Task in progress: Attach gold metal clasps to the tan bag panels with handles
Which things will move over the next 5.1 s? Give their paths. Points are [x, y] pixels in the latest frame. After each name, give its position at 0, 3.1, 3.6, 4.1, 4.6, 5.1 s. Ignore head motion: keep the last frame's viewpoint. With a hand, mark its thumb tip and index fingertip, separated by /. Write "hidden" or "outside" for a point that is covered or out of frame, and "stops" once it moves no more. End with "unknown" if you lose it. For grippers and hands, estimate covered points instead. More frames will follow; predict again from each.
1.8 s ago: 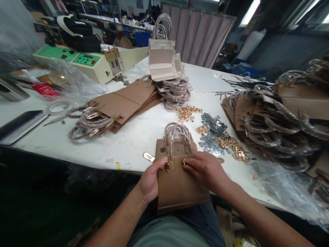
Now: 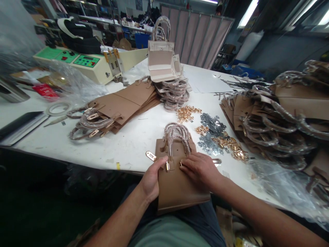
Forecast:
tan bag panel with handle and gold clasps: [180, 176] [162, 69] [164, 61] stops
tan bag panel with handle: hidden hidden hidden [174, 155] [180, 167] [180, 164]
right hand: [182, 167]/[185, 168] [160, 75]/[162, 73] [172, 89]/[170, 85] [182, 155]/[185, 145] [206, 135]/[204, 133] [206, 130]/[204, 130]

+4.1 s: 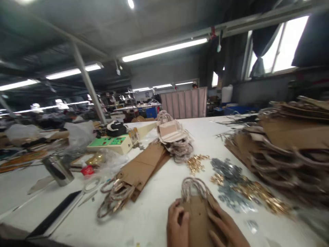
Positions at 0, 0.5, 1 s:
tan bag panel with handle: [198, 223] [211, 242] [209, 237]
right hand: [207, 221]/[206, 206] [226, 189]/[223, 186] [225, 181]/[223, 182]

